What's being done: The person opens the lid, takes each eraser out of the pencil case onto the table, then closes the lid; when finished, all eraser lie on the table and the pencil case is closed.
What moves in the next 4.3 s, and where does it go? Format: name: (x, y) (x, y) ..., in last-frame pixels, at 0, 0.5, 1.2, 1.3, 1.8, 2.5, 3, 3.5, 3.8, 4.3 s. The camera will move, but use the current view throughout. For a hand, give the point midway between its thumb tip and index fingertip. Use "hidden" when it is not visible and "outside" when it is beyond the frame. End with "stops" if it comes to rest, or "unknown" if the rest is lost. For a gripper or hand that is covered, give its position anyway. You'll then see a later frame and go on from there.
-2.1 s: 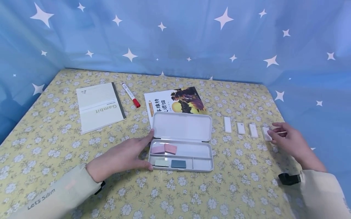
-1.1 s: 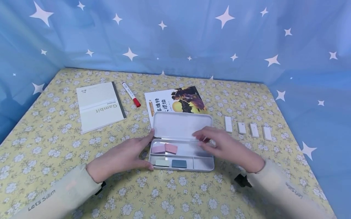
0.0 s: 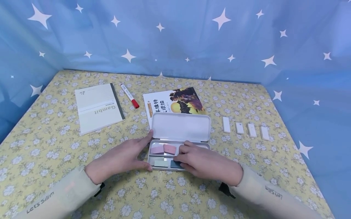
dark teal eraser: (175, 164) (177, 163) (177, 164) (176, 165) (176, 166) (178, 162) (198, 149) (229, 136) (248, 132) (275, 133)
right hand: (182, 165) (183, 165) (183, 165) (182, 167) (180, 169) (183, 162) (204, 148) (234, 136) (255, 132) (282, 131)

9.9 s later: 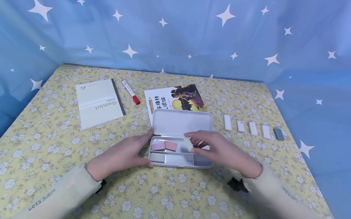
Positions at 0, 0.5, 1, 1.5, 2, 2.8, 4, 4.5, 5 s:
pale green eraser: (188, 144) (222, 141) (229, 144) stops
lilac eraser: (158, 146) (158, 146) (158, 146) (158, 146) (158, 146) (158, 146) (159, 147) (163, 146) (171, 141)
right hand: (193, 144) (225, 139) (233, 143) (234, 144) (234, 141) (183, 144) (161, 147) (166, 146) (176, 141)

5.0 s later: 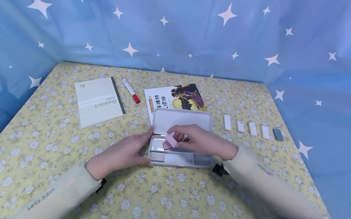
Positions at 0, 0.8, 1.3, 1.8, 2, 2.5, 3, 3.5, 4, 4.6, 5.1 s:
lilac eraser: (171, 141) (234, 137) (243, 148) stops
right hand: (176, 141) (238, 137) (248, 148) (249, 148) (249, 147) (219, 140) (177, 150) (172, 150) (171, 151) (173, 149) (173, 148)

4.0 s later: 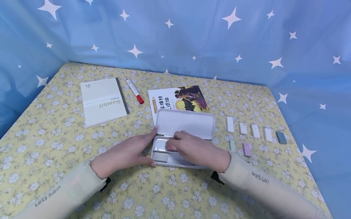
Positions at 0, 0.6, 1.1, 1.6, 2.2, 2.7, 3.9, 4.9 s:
salmon pink eraser: (170, 148) (171, 149) (175, 147) (186, 142) (223, 140) (251, 143) (259, 149) (259, 150)
right hand: (174, 151) (176, 150) (176, 148) (190, 143) (228, 140) (257, 143) (266, 151) (242, 136)

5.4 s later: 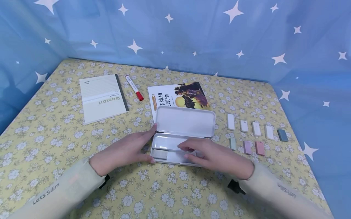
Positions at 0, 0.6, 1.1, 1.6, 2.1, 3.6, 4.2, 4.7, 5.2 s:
grey-beige eraser: (160, 154) (160, 154) (162, 154) (161, 155) (160, 157) (230, 142) (270, 146) (273, 152) (273, 151)
right hand: (186, 152) (168, 159) (164, 157) (164, 157) (162, 157) (236, 141) (277, 147) (280, 151) (280, 151)

